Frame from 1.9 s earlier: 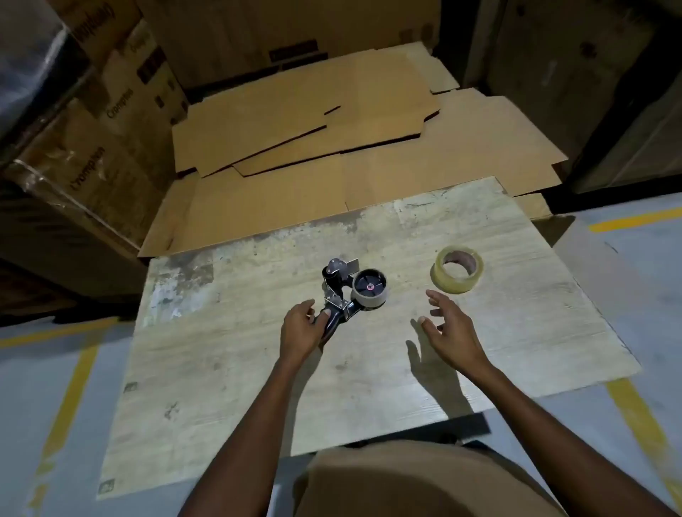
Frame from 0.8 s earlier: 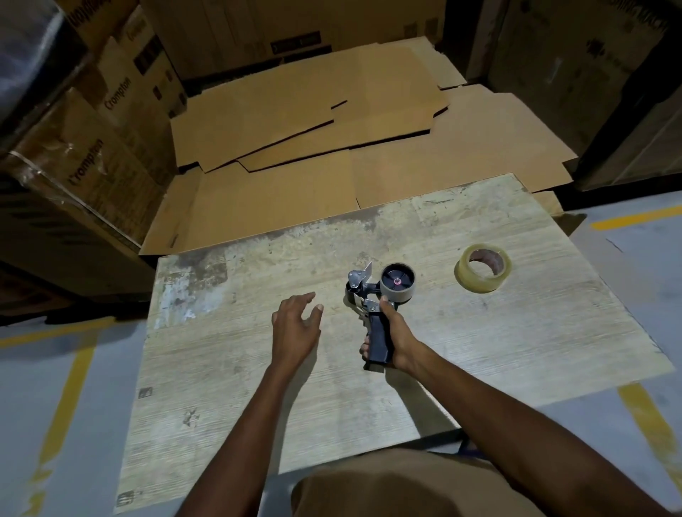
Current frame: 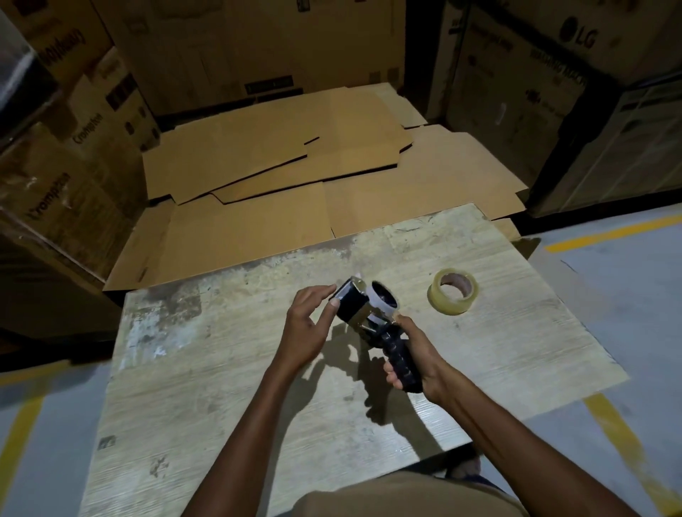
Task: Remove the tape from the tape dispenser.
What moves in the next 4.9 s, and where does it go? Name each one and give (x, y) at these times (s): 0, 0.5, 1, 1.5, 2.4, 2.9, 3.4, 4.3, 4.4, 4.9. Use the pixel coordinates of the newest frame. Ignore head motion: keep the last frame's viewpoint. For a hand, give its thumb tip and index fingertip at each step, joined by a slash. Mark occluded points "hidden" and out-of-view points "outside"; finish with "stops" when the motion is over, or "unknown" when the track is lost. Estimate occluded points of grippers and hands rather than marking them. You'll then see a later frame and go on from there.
black handheld tape dispenser: (376, 325) (383, 344) (385, 338) (372, 343) (365, 344) (368, 345) (369, 346) (386, 350) (390, 353) (396, 355)
nearly empty whitish tape roll: (380, 300) (380, 297) (383, 295) (367, 309) (376, 313) (389, 319) (398, 336) (416, 348) (421, 351) (424, 348)
left hand: (335, 299)/(338, 287) (328, 283)/(336, 277) (328, 286)/(360, 291) (323, 278)/(349, 280) (350, 340)/(328, 318) (380, 365)/(340, 311) (355, 356)/(344, 347) (374, 350)/(363, 383) (378, 353)/(366, 386) (383, 351)/(377, 390)
right hand: (394, 316)/(380, 353) (414, 337)/(400, 363) (408, 330)/(410, 364) (385, 344)/(411, 368) (397, 341)/(409, 362) (441, 345)/(445, 355) (439, 355)/(442, 353) (428, 357)/(431, 327) (428, 366)/(430, 327) (426, 369)/(419, 324)

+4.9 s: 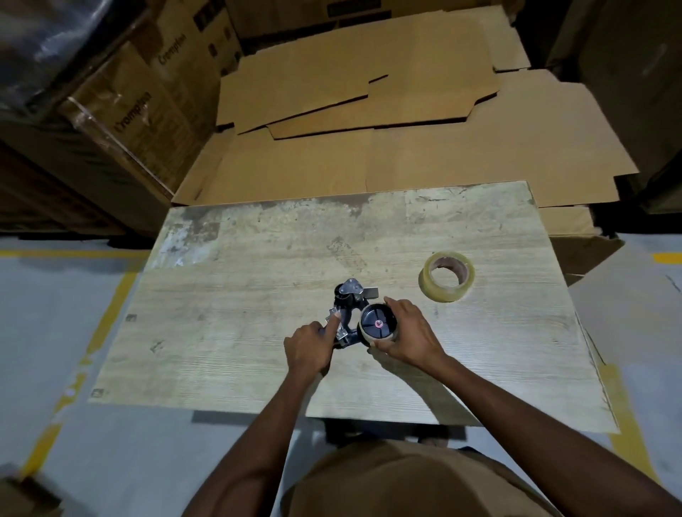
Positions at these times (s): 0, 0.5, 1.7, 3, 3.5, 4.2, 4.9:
black handheld tape dispenser: (350, 322) (345, 314) (339, 295) stops
nearly empty whitish tape roll: (378, 324) (373, 320) (364, 298) (364, 300) (365, 300) (365, 297) (362, 303)
left hand: (338, 314)/(322, 347) (335, 292)/(321, 319) (340, 259)/(319, 285) (343, 260)/(321, 282) (345, 258)/(326, 284) (350, 254)/(329, 283) (353, 256)/(327, 283)
right hand: (373, 343)/(386, 300) (359, 339)/(378, 301) (348, 317)/(373, 290) (355, 304)/(376, 272) (346, 316)/(379, 278) (345, 307)/(368, 286) (346, 311)/(368, 289)

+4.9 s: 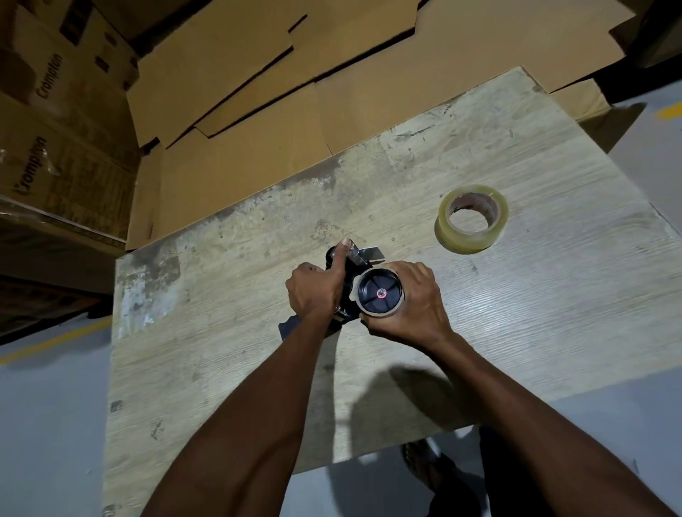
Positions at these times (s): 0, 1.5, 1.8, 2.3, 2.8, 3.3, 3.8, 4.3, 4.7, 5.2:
left hand: (347, 238)/(328, 282) (341, 247)/(325, 295) (349, 248)/(331, 296) (354, 246)/(334, 295) (355, 244)/(336, 293) (352, 244)/(332, 289) stops
right hand: (365, 310)/(381, 272) (354, 321)/(380, 275) (355, 319)/(383, 276) (367, 323)/(382, 280) (395, 293)/(409, 268) (403, 282)/(403, 282) (408, 287)/(400, 279) (407, 303)/(417, 297) (412, 295)/(415, 295) (377, 323)/(377, 311)

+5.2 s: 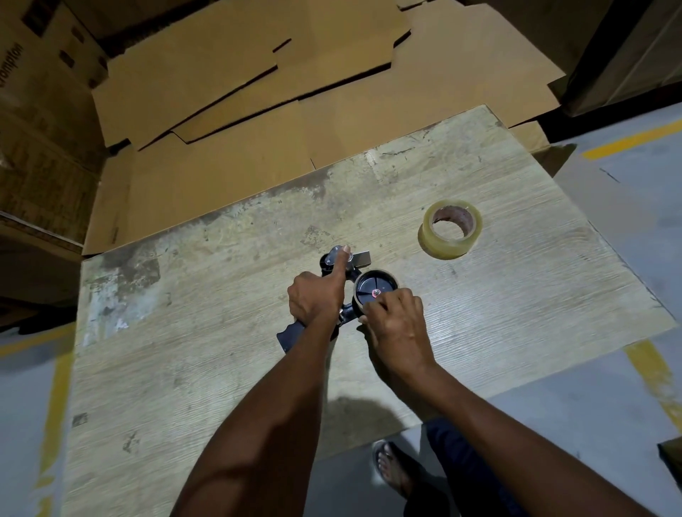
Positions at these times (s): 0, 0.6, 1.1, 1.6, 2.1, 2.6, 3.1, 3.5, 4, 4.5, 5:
right hand: (370, 320)/(372, 309) (383, 330)/(375, 312) (373, 334)/(370, 317) (387, 313)/(379, 308) (387, 277)/(388, 281) (384, 280)/(383, 271) (378, 278)/(384, 270) (376, 279)/(388, 270) (381, 281)/(400, 280) (362, 320)/(365, 310) (378, 332)/(374, 318)

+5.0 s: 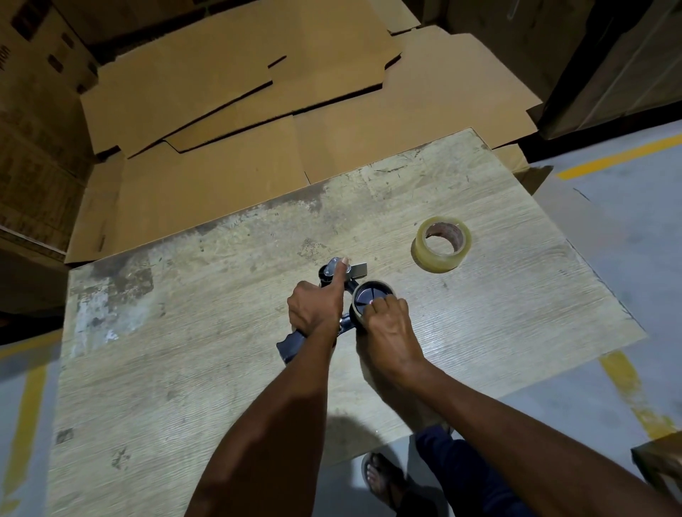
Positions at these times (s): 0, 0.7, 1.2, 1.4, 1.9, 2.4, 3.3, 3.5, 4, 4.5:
right hand: (374, 343)/(370, 329) (392, 330)/(378, 323) (375, 286)/(377, 286) (382, 288)/(383, 284) (383, 295)/(396, 293) (396, 303)/(402, 304) (383, 329)/(379, 322) (382, 324)/(377, 326) (362, 336)/(390, 283) (360, 320)/(367, 287)

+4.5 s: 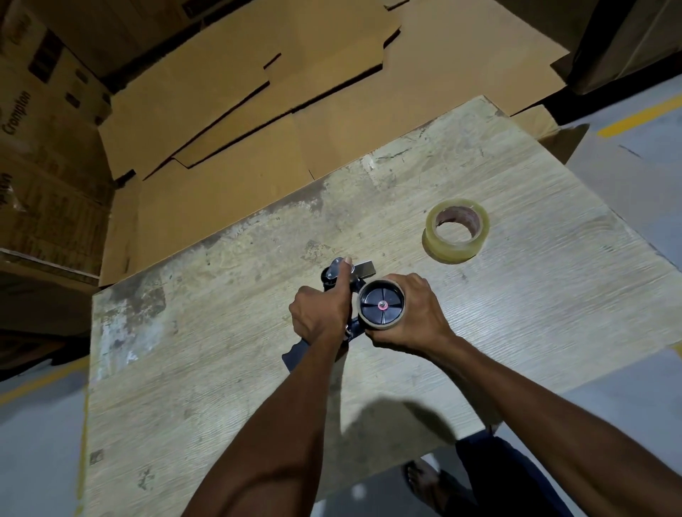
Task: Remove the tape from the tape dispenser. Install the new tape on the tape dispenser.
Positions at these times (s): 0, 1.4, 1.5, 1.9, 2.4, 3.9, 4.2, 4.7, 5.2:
black handheld tape dispenser: (352, 307) (351, 305) (351, 306) (352, 307) (350, 305) (348, 300) (349, 302) (348, 305) (325, 309)
nearly empty whitish tape roll: (382, 304) (383, 306) (383, 307) (382, 306) (382, 306) (499, 288) (508, 288) stops
full yellowish tape roll: (456, 230) (456, 230) (456, 230) (456, 230) (456, 230) (456, 230) (456, 230) (451, 230) (409, 239)
left hand: (346, 258)/(325, 300) (351, 257)/(330, 300) (352, 256)/(329, 300) (351, 255)/(329, 299) (350, 257)/(329, 299) (338, 254)/(326, 306) (337, 255)/(326, 306) (332, 251)/(322, 303) (313, 248)/(288, 277)
right hand: (368, 326)/(372, 288) (369, 323)/(390, 282) (370, 324)/(390, 282) (366, 323)/(389, 282) (371, 330)/(381, 283) (483, 309)/(527, 274) (477, 286)/(537, 245) (420, 244)/(466, 186) (398, 278)/(432, 179)

